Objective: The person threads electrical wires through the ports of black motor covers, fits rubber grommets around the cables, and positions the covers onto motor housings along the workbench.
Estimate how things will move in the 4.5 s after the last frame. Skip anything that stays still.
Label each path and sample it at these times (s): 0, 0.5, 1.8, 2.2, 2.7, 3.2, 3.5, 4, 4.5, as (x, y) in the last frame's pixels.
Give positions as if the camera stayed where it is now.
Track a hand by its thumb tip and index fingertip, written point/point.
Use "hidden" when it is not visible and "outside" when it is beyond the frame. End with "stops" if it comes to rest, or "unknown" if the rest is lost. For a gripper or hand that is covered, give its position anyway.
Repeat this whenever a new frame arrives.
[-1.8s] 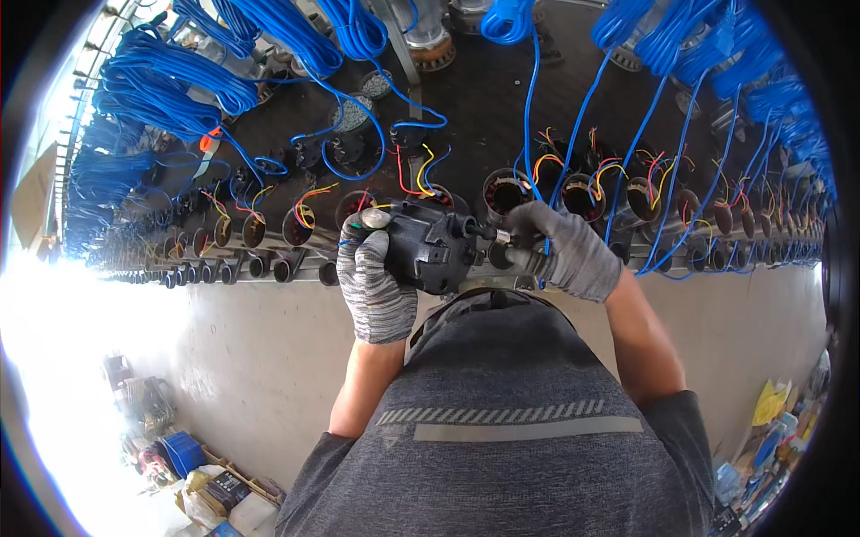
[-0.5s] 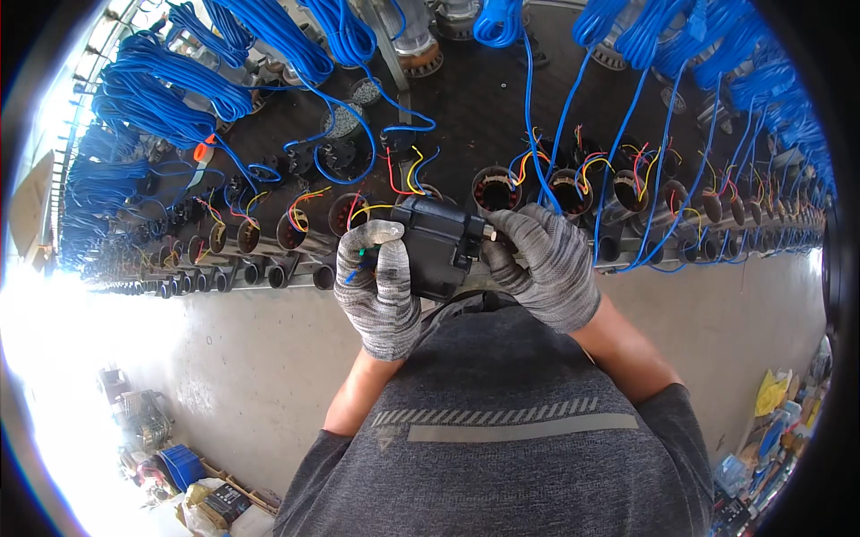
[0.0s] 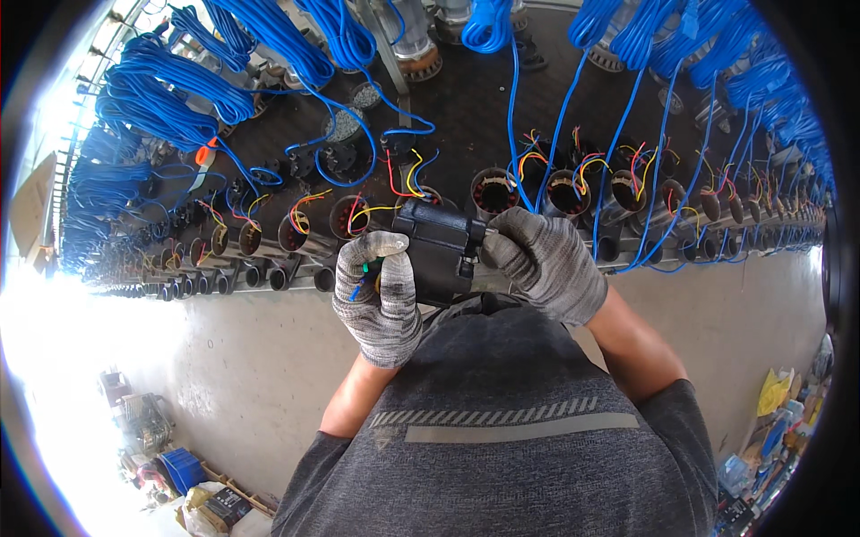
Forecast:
black motor cover: (435, 251) (434, 250) (438, 235) (435, 227) (450, 119) (460, 127) stops
black motor cover: (533, 156) (533, 156) (533, 156) (533, 156) (533, 156) (533, 156) (533, 156) (541, 152) (619, 134)
coiled blue power cable: (488, 26) (486, 19) (477, 12) (479, 5) (493, 3) (504, 13) (493, 15) stops
left hand: (393, 253)/(390, 243) (392, 250)/(389, 242) (399, 237)/(395, 228) (399, 236)/(394, 225) (372, 251)/(359, 228) (378, 282)/(375, 270) (413, 263)/(413, 249) (451, 283)/(448, 273) (516, 205)/(515, 190)
right hand: (486, 248)/(492, 237) (485, 249)/(489, 224) (480, 248)/(483, 220) (488, 187)/(482, 222) (453, 121)/(470, 112) (472, 104)/(478, 102) (578, 148)/(573, 150) (537, 175)/(543, 166) (625, 142)/(619, 148)

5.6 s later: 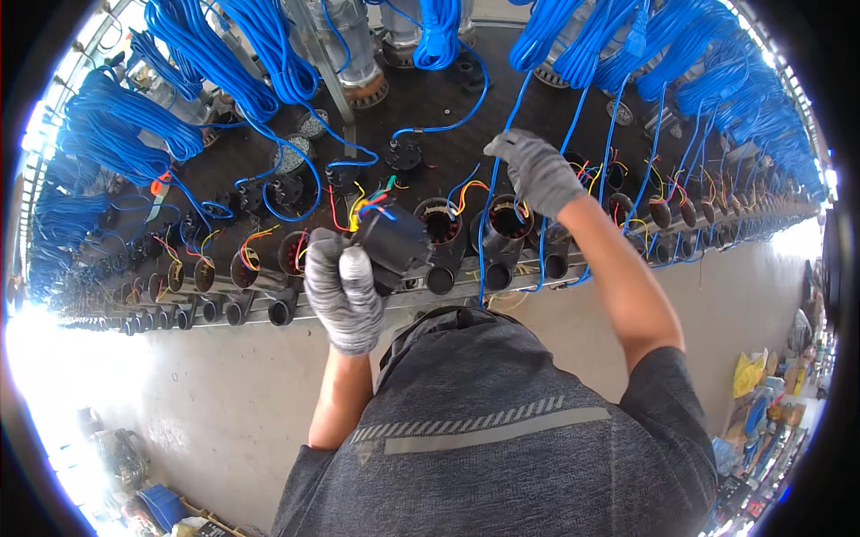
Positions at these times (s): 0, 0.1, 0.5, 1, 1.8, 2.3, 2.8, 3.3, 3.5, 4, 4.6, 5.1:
black motor cover: (390, 246) (368, 256) (343, 272) (353, 290) (402, 265) (411, 250) (404, 247) (394, 249) (394, 249) (411, 250) (411, 249) (422, 254)
coiled blue power cable: (540, 36) (540, 36) (545, 39) (593, 64) (577, 55) (605, 53) (638, 69) (625, 67) (618, 63) (604, 62) (611, 66) (626, 79)
left hand: (353, 255)/(339, 235) (312, 251)/(327, 245) (278, 266)/(308, 242) (298, 276)/(315, 262) (346, 253)/(365, 234) (348, 243)/(369, 228) (336, 248)/(353, 224) (327, 251)/(343, 228) (330, 248)/(345, 224) (348, 247)/(362, 231) (349, 242)/(362, 227) (361, 248)/(369, 231)
right hand: (509, 170)/(490, 152) (503, 164)/(480, 153) (535, 242)/(526, 229) (569, 334)/(569, 328) (593, 268)/(584, 242) (599, 275)/(589, 243) (552, 299)/(548, 274) (549, 297)/(532, 277) (553, 290)/(533, 270) (566, 267)/(552, 249) (558, 285)/(529, 255) (540, 281)/(521, 246)

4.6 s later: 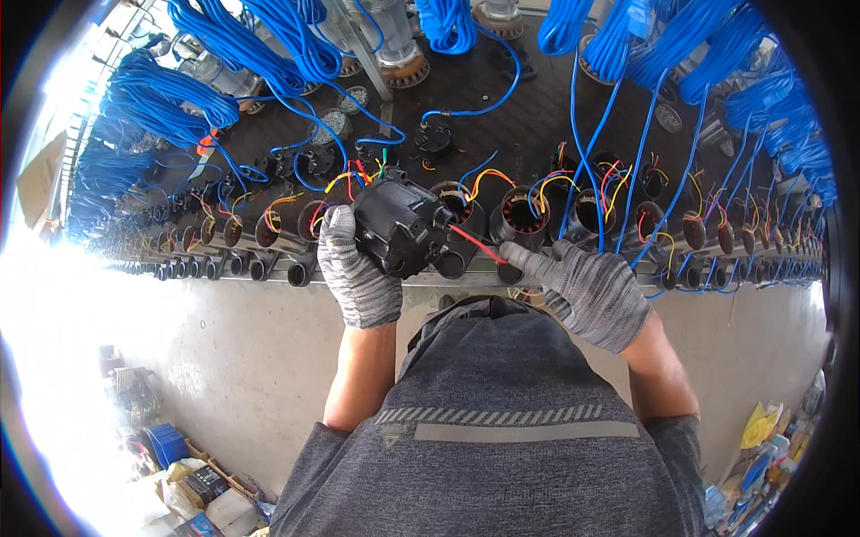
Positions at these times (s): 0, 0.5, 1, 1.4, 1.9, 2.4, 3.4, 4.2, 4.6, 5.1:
black motor cover: (400, 227) (407, 233) (408, 239) (409, 241) (424, 243) (434, 249) (431, 241) (439, 252) stops
left hand: (336, 214)/(354, 201) (342, 221)/(358, 206) (343, 230)/(356, 211) (347, 231)/(359, 213) (362, 231)/(377, 215) (381, 230)/(399, 219) (378, 228)/(399, 239) (393, 260)/(387, 235) (393, 260)/(385, 232) (385, 263)/(381, 234)
right hand: (548, 286)/(518, 248) (524, 278)/(503, 237) (511, 274)/(500, 241) (504, 282)/(490, 249) (498, 270)/(490, 245) (493, 288)/(487, 196) (495, 249)/(503, 226) (495, 249)/(499, 236) (489, 258)/(504, 233) (497, 258)/(504, 236)

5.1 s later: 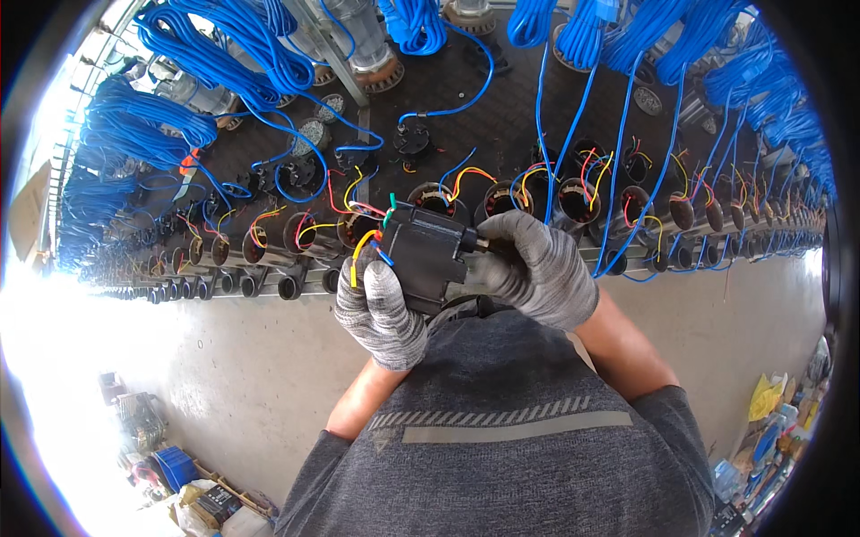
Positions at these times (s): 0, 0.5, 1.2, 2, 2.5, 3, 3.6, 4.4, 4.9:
black motor cover: (426, 256) (435, 256) (422, 249) (434, 234) (440, 230) (408, 223) (449, 112) (479, 132) (479, 132)
coiled blue power cable: (531, 23) (536, 21) (539, 12) outside outside outside outside (534, 19) (535, 13)
left hand: (369, 271)/(364, 242) (386, 263)/(374, 237) (415, 265)/(360, 231) (399, 255)/(382, 228) (420, 255)/(397, 228) (390, 238)/(352, 208) (388, 227)/(390, 218) (431, 268)/(436, 268) (509, 177)/(507, 175)
right hand: (481, 257)/(487, 234) (482, 258)/(491, 237) (477, 234)/(487, 226) (486, 179)/(465, 218) (480, 183)/(477, 212) (459, 203)/(469, 187) (457, 113)/(479, 110) (556, 98)/(548, 89) (579, 218)/(579, 216)

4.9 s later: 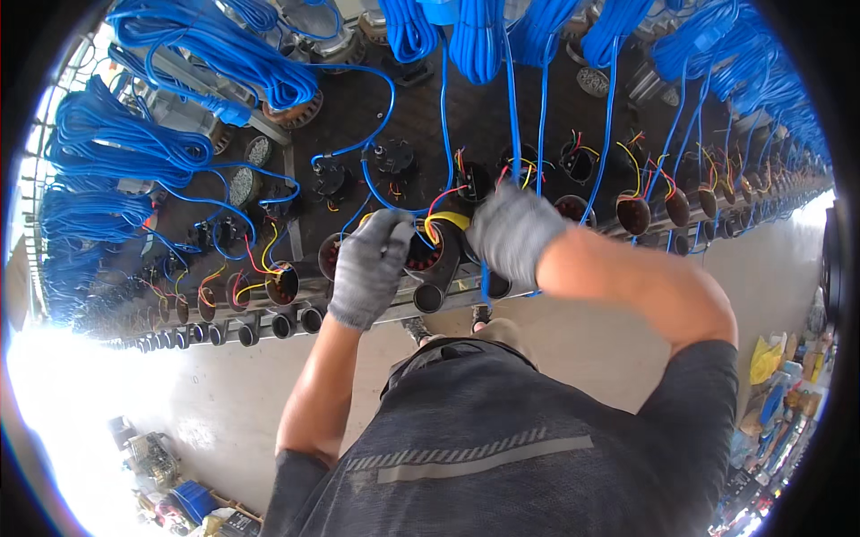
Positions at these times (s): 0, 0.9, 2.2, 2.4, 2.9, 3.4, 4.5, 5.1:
black motor cover: (472, 183) (476, 175) (384, 311) (400, 320) (403, 301) (381, 287) (391, 297) (426, 301)
coiled blue power cable: (477, 40) (445, 22) (343, 80) (366, 77) (478, 28) (510, 40) (520, 53) (500, 49)
left hand: (402, 225)/(403, 219) (468, 177)/(456, 170) (328, 296)/(372, 274) (371, 296)/(384, 290) (316, 293)/(359, 256) (291, 304)/(331, 257) (311, 321)/(337, 286) (357, 311)/(379, 273)
right hand: (502, 245)/(504, 241) (563, 308)/(561, 302) (408, 345)/(416, 280) (430, 351)/(437, 276) (493, 290)/(483, 266) (500, 297)/(494, 285) (481, 304)/(482, 295) (465, 269)/(454, 243)

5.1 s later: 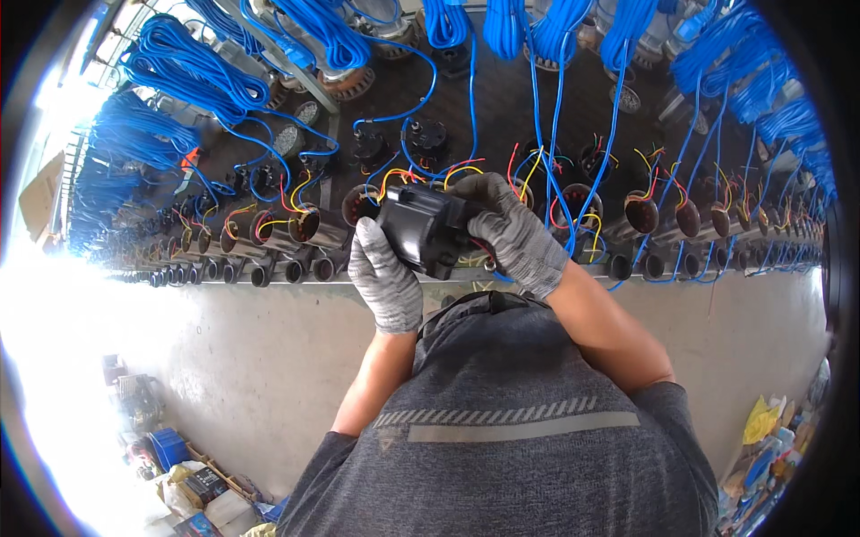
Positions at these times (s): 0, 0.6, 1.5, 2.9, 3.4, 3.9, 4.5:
black motor cover: (425, 230) (399, 223) (414, 235) (422, 241) (418, 246) stops
left hand: (363, 223)/(390, 205) (339, 221)/(365, 211) (366, 230)/(386, 232) (370, 237)/(394, 230) (356, 241)/(385, 231) (370, 253)/(393, 246) (365, 251)/(397, 247)
right hand: (466, 215)/(460, 192) (501, 270)/(499, 250) (499, 257)/(499, 235) (467, 255)/(476, 239) (476, 265)/(475, 240) (472, 262)/(468, 243) (476, 264)/(484, 243)

